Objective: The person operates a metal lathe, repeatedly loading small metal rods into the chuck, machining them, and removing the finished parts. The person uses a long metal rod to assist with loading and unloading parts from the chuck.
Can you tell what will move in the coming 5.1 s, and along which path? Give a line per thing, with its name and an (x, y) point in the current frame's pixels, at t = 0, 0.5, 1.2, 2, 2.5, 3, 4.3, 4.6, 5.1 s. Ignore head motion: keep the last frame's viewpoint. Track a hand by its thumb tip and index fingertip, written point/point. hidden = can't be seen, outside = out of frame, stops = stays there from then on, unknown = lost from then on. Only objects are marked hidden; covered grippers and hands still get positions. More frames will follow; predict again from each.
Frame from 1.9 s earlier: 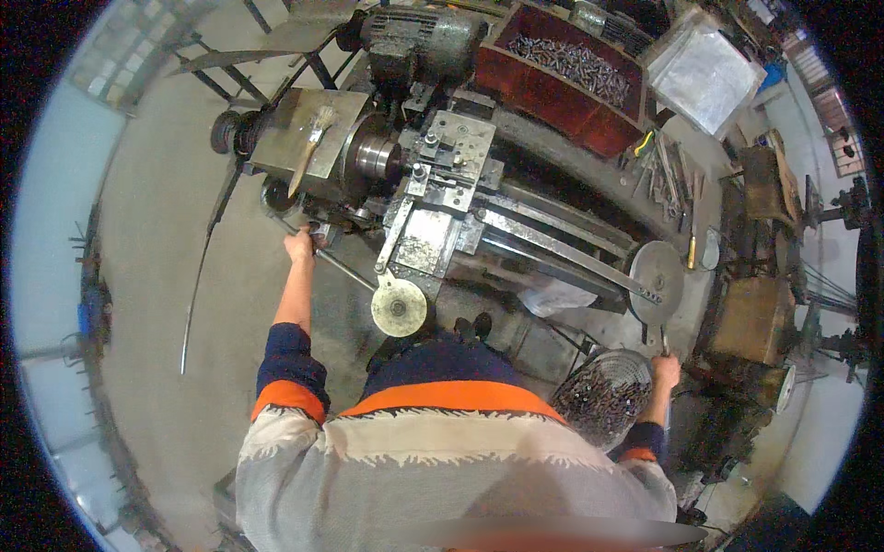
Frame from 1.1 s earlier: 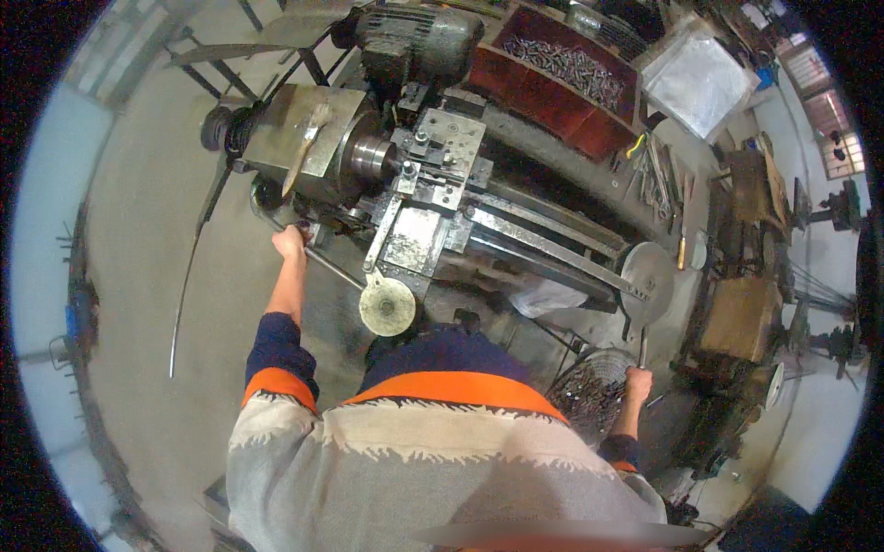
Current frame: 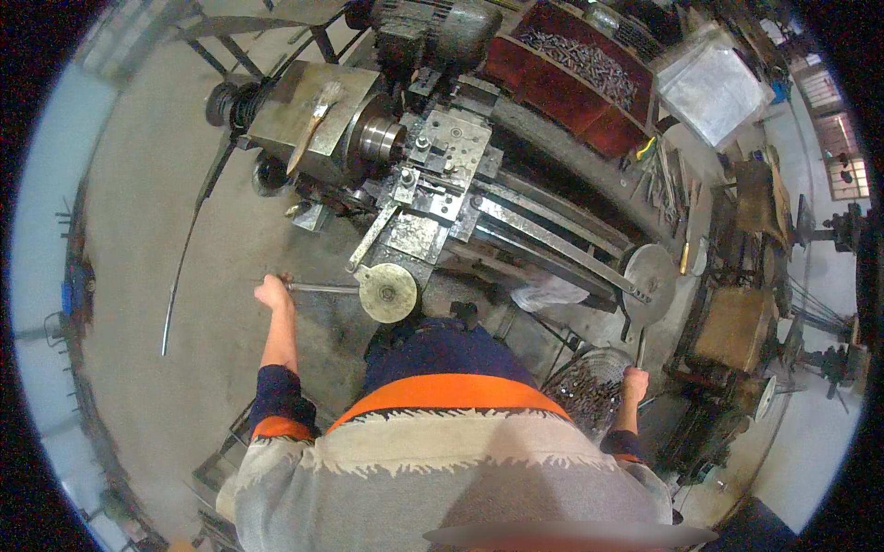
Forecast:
steel feed lever with brass disc: (314, 287) (315, 309) stops
steel feed lever with large grey disc: (639, 364) (687, 363) (634, 368) (634, 368) hidden hidden hidden hidden hidden
long steel collet lever rod: (186, 240) (186, 240) (186, 240) (186, 240) (191, 266) (207, 288) (212, 271) (218, 266) (183, 229)
lathe carriage with tool slide: (438, 178) (446, 191) (446, 201) stops
small metal rod workpiece: (409, 144) (409, 144) (409, 144) (409, 144) (406, 156) (387, 179) (408, 155) (410, 158) (414, 160)
left hand: (274, 279)/(278, 278) (284, 308)/(289, 313) (289, 226)/(282, 219) (293, 219)/(286, 210) (178, 289)/(176, 290) (216, 296)/(219, 289) (198, 314)/(195, 311) (211, 296)/(205, 296) (160, 257)/(158, 251)
right hand: (629, 371)/(632, 372) (673, 355)/(676, 359) (623, 392)/(631, 391) (579, 259)/(581, 242) (385, 180)/(385, 168) (380, 227)/(357, 208) (381, 181)/(383, 172) (372, 181)/(376, 169) (363, 171)/(366, 162)

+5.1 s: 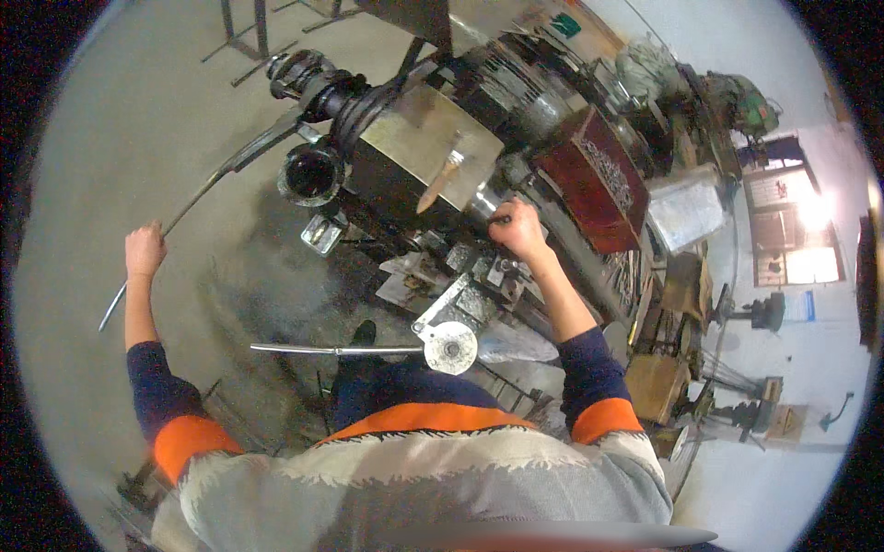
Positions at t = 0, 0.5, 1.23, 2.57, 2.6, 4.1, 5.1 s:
steel feed lever with brass disc: (336, 351) (336, 351) (336, 351) (315, 315) (318, 313) (374, 279) (376, 259)
steel feed lever with large grey disc: hidden hidden (631, 390) (604, 401) (602, 403) (629, 395) (626, 404)
long steel collet lever rod: (188, 207) (215, 208) stops
lathe carriage with tool slide: (499, 269) (499, 269) (499, 269) (494, 232) (497, 232) (524, 235) (516, 231)
small metal rod workpiece: (497, 219) (494, 202) stops
left hand: (154, 238)/(153, 229) (334, 226)/(323, 219) (315, 305)/(309, 297) (274, 294)/(261, 295) (278, 295)/(265, 297) (389, 238)/(372, 241) (344, 218)/(331, 216)
right hand: (495, 228)/(496, 220) (582, 274)/(585, 261) (632, 385)/(638, 378) (602, 409)/(604, 412) (603, 410)/(605, 412) (635, 390)/(638, 389) (576, 405)/(577, 405)

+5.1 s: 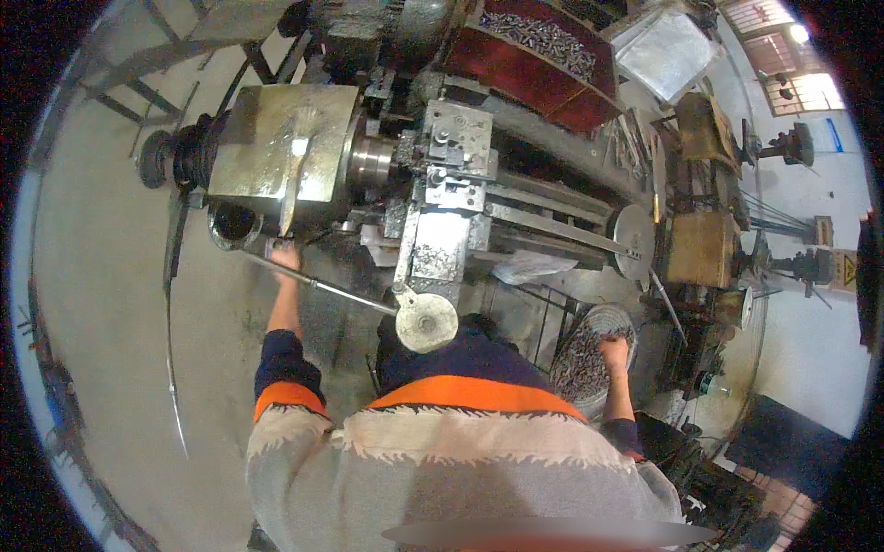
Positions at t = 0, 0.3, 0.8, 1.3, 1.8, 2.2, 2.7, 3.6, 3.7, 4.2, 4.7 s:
long steel collet lever rod: (168, 310) (168, 310) (169, 331) (220, 336) (235, 306) (250, 298) (234, 323) (251, 461) (251, 461) (251, 461) (236, 445)
small metal rod workpiece: (401, 163) (401, 163) (403, 169) (415, 166) (551, 229) hidden hidden hidden hidden hidden hidden
small metal rod workpiece: hidden hidden hidden hidden hidden hidden hidden (471, 297) (465, 299) (447, 247) (407, 170)
left hand: (284, 250)/(274, 254) (284, 261)/(272, 252) (153, 344)/(148, 337) (250, 399)/(241, 403) (273, 378)/(256, 384) (283, 368)/(280, 379) (264, 381)/(254, 388) (518, 361)/(498, 359) (507, 363)/(489, 355) (387, 377)/(369, 359) (235, 438)/(219, 430)
right hand: (605, 342)/(608, 341) (613, 283)/(614, 274) (420, 209)/(421, 193) (465, 199)/(463, 176) (589, 271)/(593, 250) (617, 340)/(620, 334) (610, 339)/(615, 339) (528, 371)/(519, 359) (524, 371)/(515, 360) (476, 317)/(464, 304) (430, 236)/(416, 221)

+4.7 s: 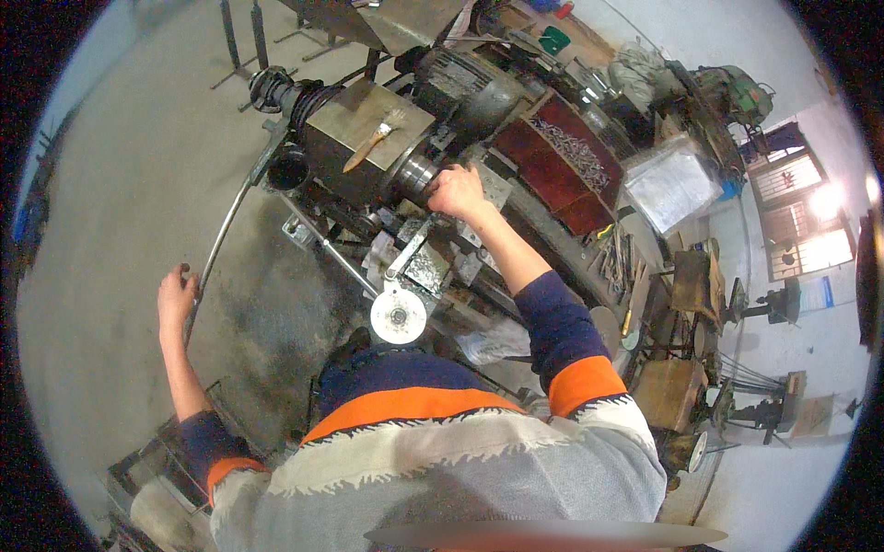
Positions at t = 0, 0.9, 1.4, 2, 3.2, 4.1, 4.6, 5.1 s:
steel feed lever with brass disc: (329, 247) (329, 247) (329, 247) (329, 247) (338, 251) (311, 293) (311, 302) (301, 311)
steel feed lever with large grey disc: (625, 408) (625, 408) (625, 408) (621, 400) (590, 407) (601, 405) (594, 404) (622, 405)
long steel collet lever rod: (221, 235) (192, 176) (197, 194) stops
lathe carriage with tool slide: (453, 230) (453, 230) (453, 230) (453, 230) (476, 208) (469, 221) (474, 225) (466, 224)
left hand: (196, 276)/(186, 265) (153, 205)/(155, 199) (302, 215)/(294, 213) (293, 221)/(290, 221) (339, 210)/(337, 211) (293, 274)/(291, 280) (289, 283)/(294, 283) (283, 296)/(279, 303)
right hand: (439, 205)/(433, 195) (428, 189)/(427, 179) (522, 265)/(528, 252) (609, 368)/(620, 360) (594, 408)/(595, 413) (605, 404)/(607, 410) (597, 405)/(597, 409) (620, 393)/(623, 395)

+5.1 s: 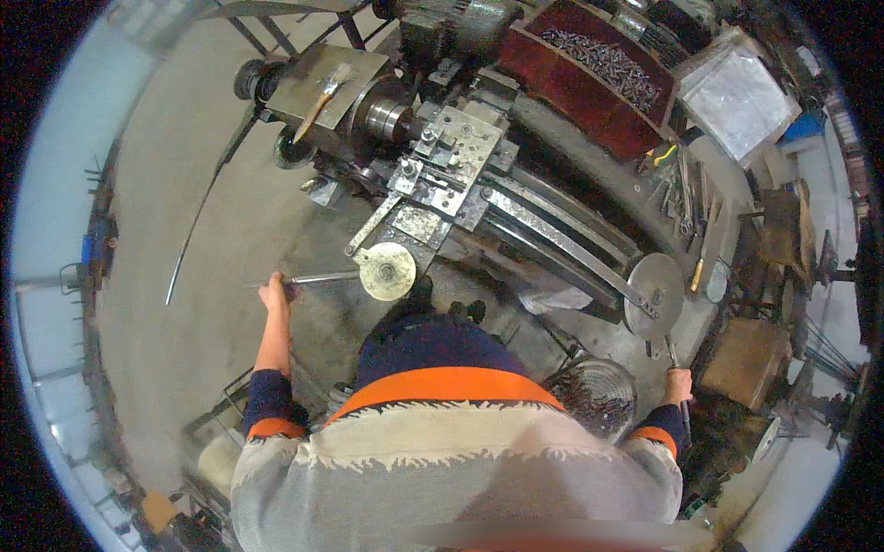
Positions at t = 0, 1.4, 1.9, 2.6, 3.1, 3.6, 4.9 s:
long steel collet lever rod: (204, 197) (204, 197) (213, 217) (192, 231) (192, 231) (202, 215) (206, 192)
small metal rod workpiece: (413, 128) (413, 128) (416, 132) (364, 181) (391, 174) (412, 128) (410, 128)
left hand: (278, 271)/(280, 277) (302, 191)/(297, 185) (197, 246)/(194, 248) (295, 179)/(314, 185) (345, 163)/(348, 179) (196, 216)/(196, 214) (247, 186)/(247, 180)
right hand: (670, 371)/(675, 372) (506, 191)/(518, 174) (369, 143)/(373, 138) (327, 226)/(303, 202) (359, 205)/(348, 191) (380, 139)/(389, 136) (418, 147)/(417, 129)

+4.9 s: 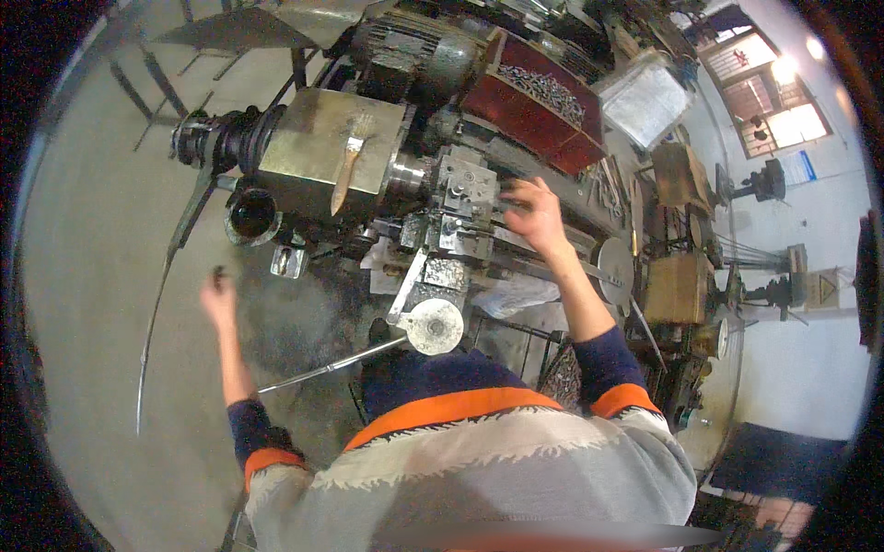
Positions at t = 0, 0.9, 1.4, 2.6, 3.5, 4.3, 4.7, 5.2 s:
steel feed lever with brass disc: (331, 367) (331, 367) (346, 360) (341, 328) (345, 301) (345, 293) (330, 286) (330, 286)
steel feed lever with large grey disc: (649, 334) (646, 315) (645, 324) (643, 322) (626, 335) (663, 328) (647, 322) (647, 322)
left hand: (225, 279)/(219, 271) (259, 351)/(249, 346) (297, 365)/(299, 369) (307, 308)/(312, 310) (316, 262)/(313, 268) (316, 276)/(316, 279) (289, 257)/(278, 255) (287, 259)/(281, 256)
right hand: (512, 213)/(507, 195) (645, 308)/(652, 299) (642, 322)/(646, 318) (640, 321)/(644, 325) (622, 337)/(628, 338) (639, 317)/(654, 307) (586, 364)/(588, 363) (593, 321)/(593, 317)

